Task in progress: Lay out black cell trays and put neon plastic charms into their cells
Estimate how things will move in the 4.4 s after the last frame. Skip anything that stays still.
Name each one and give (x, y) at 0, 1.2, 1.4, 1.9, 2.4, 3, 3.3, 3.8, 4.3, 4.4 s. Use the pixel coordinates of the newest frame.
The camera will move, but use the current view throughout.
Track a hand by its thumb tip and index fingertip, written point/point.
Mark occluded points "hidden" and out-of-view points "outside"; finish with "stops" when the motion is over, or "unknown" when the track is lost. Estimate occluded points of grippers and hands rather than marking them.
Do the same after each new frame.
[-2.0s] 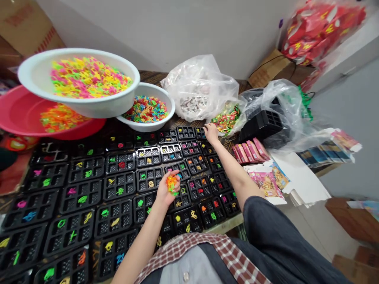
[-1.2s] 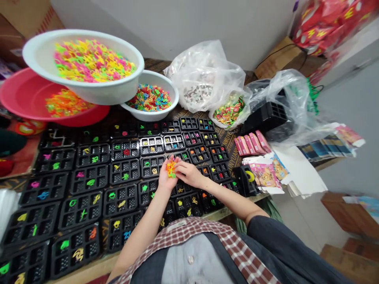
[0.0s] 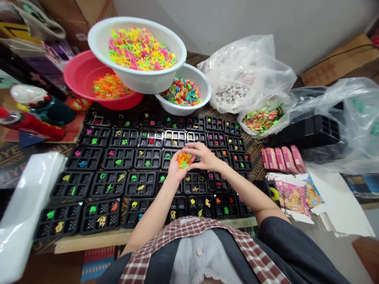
handful of neon plastic charms: (184, 160) (185, 162) (184, 162) (188, 159) (179, 190) (157, 207) (171, 203) (168, 199) (164, 193) (166, 192)
left hand: (181, 150)/(187, 145) (184, 151)/(189, 152) (184, 151)/(189, 150) (186, 152)/(190, 150) (178, 177)/(182, 177) (156, 195)/(157, 195) (169, 190)/(175, 185) (168, 189)/(170, 184) (163, 182)/(165, 179) (164, 180)/(167, 178)
right hand: (188, 163)/(184, 148) (201, 126)/(201, 126) (199, 118)/(199, 117) (188, 166)/(183, 159) (184, 182)/(182, 184) (179, 205)/(178, 199) (170, 216)/(166, 198) (175, 187)/(172, 185) (166, 203)/(163, 185) (165, 204)/(162, 187)

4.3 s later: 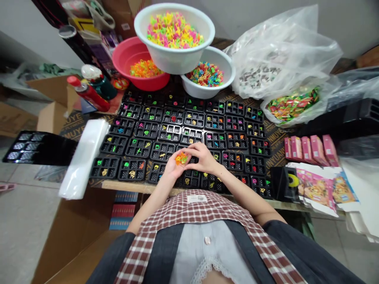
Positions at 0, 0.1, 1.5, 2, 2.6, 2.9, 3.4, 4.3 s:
handful of neon plastic charms: (181, 159) (183, 159) (174, 132) (175, 135) (169, 133) (165, 131) (160, 130) (161, 131)
left hand: (181, 151)/(183, 148) (182, 150)/(185, 147) (174, 123)/(176, 121) (175, 128)/(178, 122) (168, 125)/(168, 124) (164, 125)/(165, 123) (159, 125)/(160, 123) (160, 125)/(161, 123)
right hand: (183, 165)/(182, 151) (182, 166)/(180, 153) (201, 115)/(197, 115) (177, 133)/(176, 132) (173, 127)/(169, 129) (175, 113)/(173, 115) (180, 93)/(179, 96) (182, 95)/(181, 97)

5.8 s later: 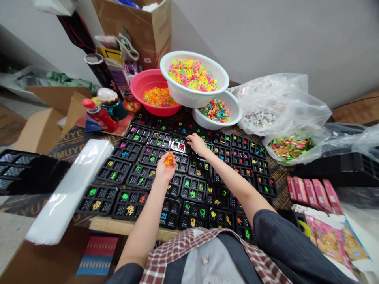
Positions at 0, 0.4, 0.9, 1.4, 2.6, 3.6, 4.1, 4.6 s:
handful of neon plastic charms: (169, 161) (171, 159) (175, 157) (168, 188) (158, 218) (114, 199) (130, 168) hidden
left hand: (169, 152)/(171, 152) (170, 151)/(172, 152) (183, 155)/(180, 153) (168, 179)/(169, 179) (161, 202)/(166, 203) (129, 187)/(128, 187) (140, 163)/(139, 164) unknown
right hand: (189, 141)/(186, 139) (184, 156)/(177, 157) (181, 156)/(181, 154) (176, 180)/(172, 182) (169, 213)/(168, 203) (202, 197)/(197, 192) (257, 235)/(272, 225) (259, 238)/(276, 233)

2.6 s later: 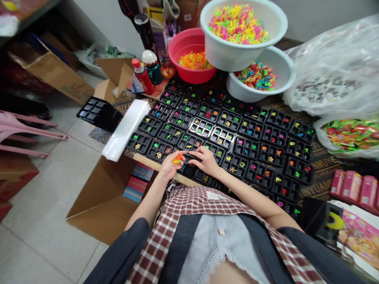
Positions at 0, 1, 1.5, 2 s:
handful of neon plastic charms: (178, 161) (149, 140) (161, 123) hidden
left hand: (182, 150)/(185, 153) (159, 134)/(158, 136) (169, 121)/(168, 122) unknown
right hand: (187, 161)/(187, 155) (218, 153)/(214, 150) (267, 205)/(288, 199) (269, 207)/(290, 206)

